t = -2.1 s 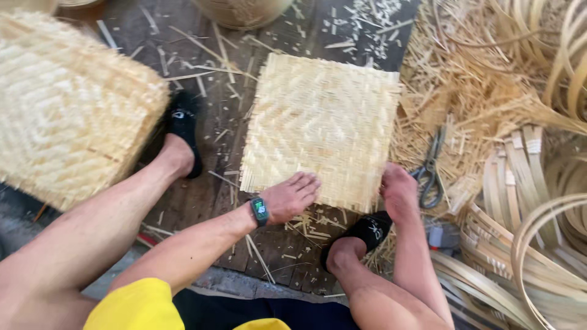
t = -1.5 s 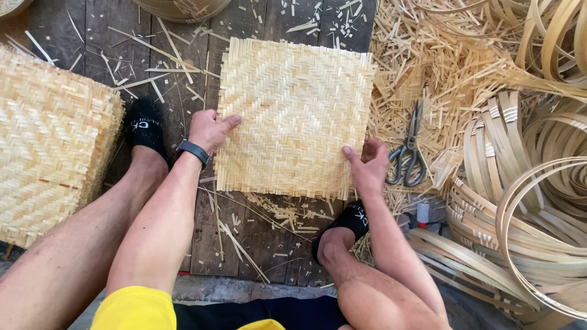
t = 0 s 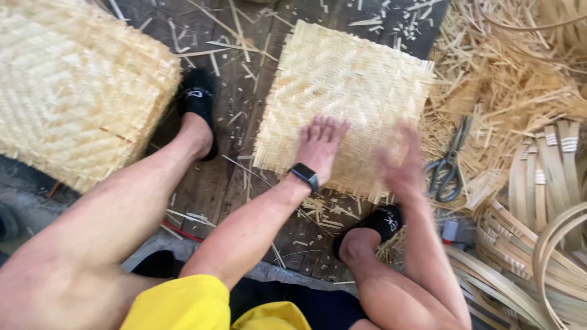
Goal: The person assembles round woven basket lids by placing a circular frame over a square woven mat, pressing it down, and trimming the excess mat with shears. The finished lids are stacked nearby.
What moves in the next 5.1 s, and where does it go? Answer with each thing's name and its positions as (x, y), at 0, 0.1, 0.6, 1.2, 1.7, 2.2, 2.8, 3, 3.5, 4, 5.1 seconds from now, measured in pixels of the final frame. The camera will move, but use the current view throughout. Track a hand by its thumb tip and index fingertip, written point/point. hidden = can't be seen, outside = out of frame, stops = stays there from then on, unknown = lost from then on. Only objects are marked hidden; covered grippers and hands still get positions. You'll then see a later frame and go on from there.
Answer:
round bamboo hoop frame: (569, 270) (569, 270) outside outside (434, 161) (395, 103) (341, 115) (343, 116) (343, 118) (343, 113) (350, 112)
left hand: (321, 145)/(345, 118) (319, 147)/(343, 121) (328, 175)/(341, 122) (423, 124)/(412, 94) (326, 78)/(330, 109) (279, 76)/(298, 84) (281, 105)/(277, 90) (282, 103)/(277, 94) (281, 107)/(278, 102) (284, 105)/(279, 99) (370, 50)/(370, 45)
right hand: (375, 157)/(405, 124) (444, 178)/(487, 154) (550, 297)/(564, 293) outside outside/(558, 166) (506, 142)/(504, 134) (401, 135)/(406, 127) (404, 137)/(406, 132) (404, 134)/(407, 132) (402, 133)/(406, 131) (307, 168)/(315, 135)

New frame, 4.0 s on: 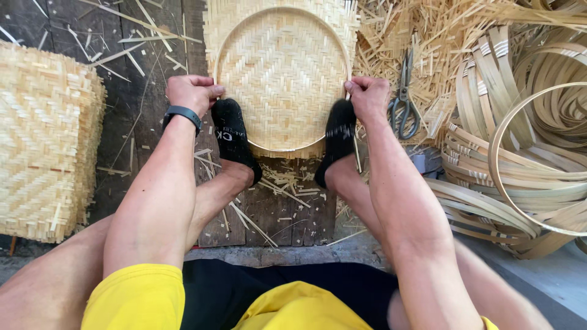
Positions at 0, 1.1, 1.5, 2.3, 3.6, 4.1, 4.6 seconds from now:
square woven bamboo mat: (283, 77) (291, 69) (288, 73) (286, 73) (286, 102) (284, 83) (304, 76)
round bamboo hoop frame: (283, 79) (288, 70) (287, 67) (287, 71) (286, 104) (284, 85) (304, 80)
left hand: (222, 87)/(215, 82) (288, 4)/outside (291, 1)/(282, 16) outside/(279, 5) (195, 83)/(189, 91) (203, 43)/(216, 59) (189, 37)/(233, 51)
right hand: (346, 83)/(350, 79) (265, 144)/(261, 109) (302, 4)/(303, 2) (332, 13)/(324, 44) (364, 116)/(373, 96) (355, 73)/(350, 78) (393, 69)/(361, 74)

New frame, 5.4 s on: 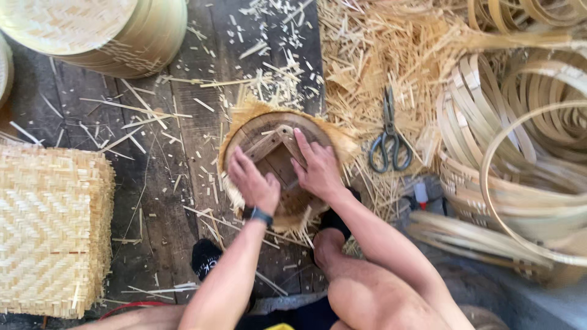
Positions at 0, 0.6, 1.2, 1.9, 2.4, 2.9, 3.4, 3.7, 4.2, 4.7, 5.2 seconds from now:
square woven bamboo mat: (283, 167) (282, 155) (281, 146) (282, 155) (279, 157) (279, 160) (276, 162) (276, 161) (275, 161) stops
round bamboo hoop frame: (283, 169) (282, 157) (279, 148) (283, 155) (279, 157) (280, 160) (277, 162) (276, 161) stops
round wooden mold block: (281, 167) (282, 157) (278, 147) (281, 154) (278, 156) (279, 160) (276, 162) (275, 161) stops
dark metal shears: (390, 134) (386, 134) (347, 150) (345, 134) (332, 123) (336, 127) (342, 131) (325, 123) (328, 126) (328, 126) (333, 132)
left hand: (267, 173)/(235, 145) (320, 161)/(289, 125) (313, 166)/(305, 127) (305, 185)/(319, 146) (288, 195)/(317, 163) (317, 181)/(295, 144) (300, 201)/(298, 158) (294, 206)/(298, 163) (314, 165)/(275, 133) (305, 185)/(285, 139) (291, 200)/(296, 153)
right hand: (294, 162)/(299, 128) (379, 163)/(390, 154) (352, 162)/(369, 159) (348, 142)/(367, 136) (359, 138)/(365, 129) (361, 130)/(364, 129) (362, 137)/(361, 131) (354, 137)/(354, 123) (356, 144)/(354, 125) (354, 140)/(353, 129) (339, 142)/(350, 134)

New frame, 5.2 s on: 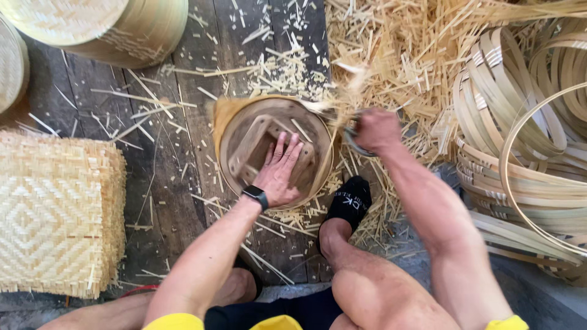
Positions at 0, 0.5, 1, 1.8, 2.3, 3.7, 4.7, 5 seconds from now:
square woven bamboo mat: (275, 151) (273, 151) (277, 152) (281, 156) (282, 158) (279, 160) (286, 136) (255, 123)
round bamboo hoop frame: (276, 152) (273, 152) (276, 153) (280, 156) (281, 158) (280, 159) (285, 136) (261, 123)
round wooden mold block: (276, 152) (273, 153) (277, 154) (281, 156) (282, 158) (279, 160) (286, 135) (276, 124)
dark metal shears: (341, 119) (353, 117) (351, 124) (336, 114) (331, 112) (411, 103) stops
left hand: (296, 189)/(300, 140) (295, 186)/(292, 143) (306, 177)/(287, 140) (293, 194)/(300, 152) (282, 200)/(299, 162) (246, 115)/(238, 127) (264, 183)/(259, 183) (250, 172)/(234, 164)
right hand: (347, 129)/(358, 120) (356, 129)/(364, 118) (352, 134)/(368, 133) (351, 128)/(365, 124) (352, 125)/(360, 121) (333, 165)/(337, 161) (336, 156)/(340, 155) (303, 138)/(307, 119)

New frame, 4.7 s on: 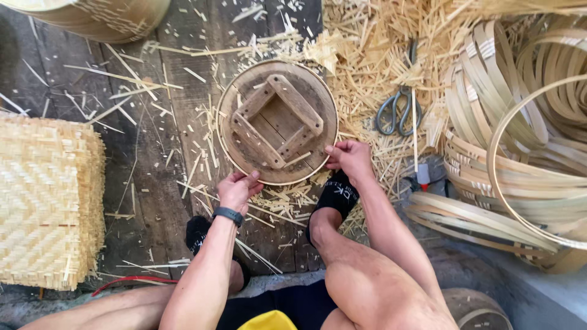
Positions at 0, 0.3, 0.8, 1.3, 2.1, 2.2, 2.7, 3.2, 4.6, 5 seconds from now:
square woven bamboo mat: (277, 123) (247, 107) (223, 77) (248, 111) outside outside outside outside outside hidden
round bamboo hoop frame: (277, 123) (254, 107) (223, 78) (248, 111) outside outside outside outside hidden hidden
round wooden mold block: (277, 122) (268, 108) (333, 156) (270, 120) stops
square woven bamboo mat: (41, 200) (41, 200) (41, 200) (41, 200) (41, 200) (41, 200) (41, 200) (41, 200) (280, 109) (272, 113)
left hand: (254, 171)/(248, 171) (241, 157)/(224, 150) (158, 89)/(171, 97) (179, 66)/(185, 74) (167, 85)/(176, 79) (99, 24)/(116, 21) (66, 3)/outside (95, 108)/(10, 59) (222, 136)/(199, 128) (210, 136)/(203, 134)
right hand: (328, 145)/(332, 144) (298, 124)/(301, 104) (373, 127)/(339, 125) (340, 152)/(320, 154) (327, 171)/(329, 175) (326, 170)/(329, 175) (325, 170)/(328, 174) (326, 172)/(327, 176) (329, 132)/(330, 125) (283, 149)/(290, 117)

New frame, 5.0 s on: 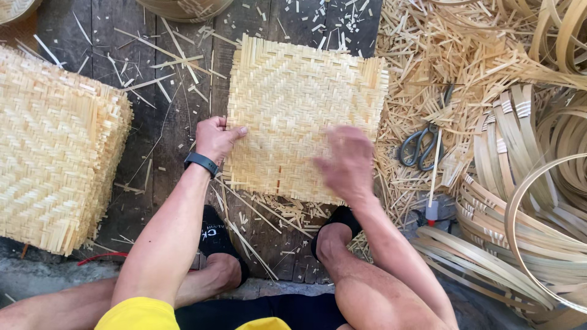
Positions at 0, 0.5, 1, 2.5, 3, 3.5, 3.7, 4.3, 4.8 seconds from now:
square woven bamboo mat: (305, 121) (340, 136) (305, 117) (307, 123) stops
round bamboo hoop frame: (561, 233) (561, 233) (561, 233) (488, 103) (357, 152) (348, 108) (320, 104) (305, 121) (305, 118)
left hand: (244, 130)/(237, 127) (302, 182)/(301, 179) (247, 128)/(239, 123) (305, 122)/(357, 125) (227, 123)/(239, 149) (220, 120)/(237, 143) (208, 115)/(227, 123) (243, 122)/(238, 114) (244, 119)/(238, 112)
right hand: (317, 159)/(333, 130) (301, 167)/(309, 135) (305, 164)/(316, 131) outside (548, 158)/(508, 188) (471, 141)/(442, 151) (426, 139)/(409, 143) (366, 138)/(371, 126) (366, 134)/(372, 130)

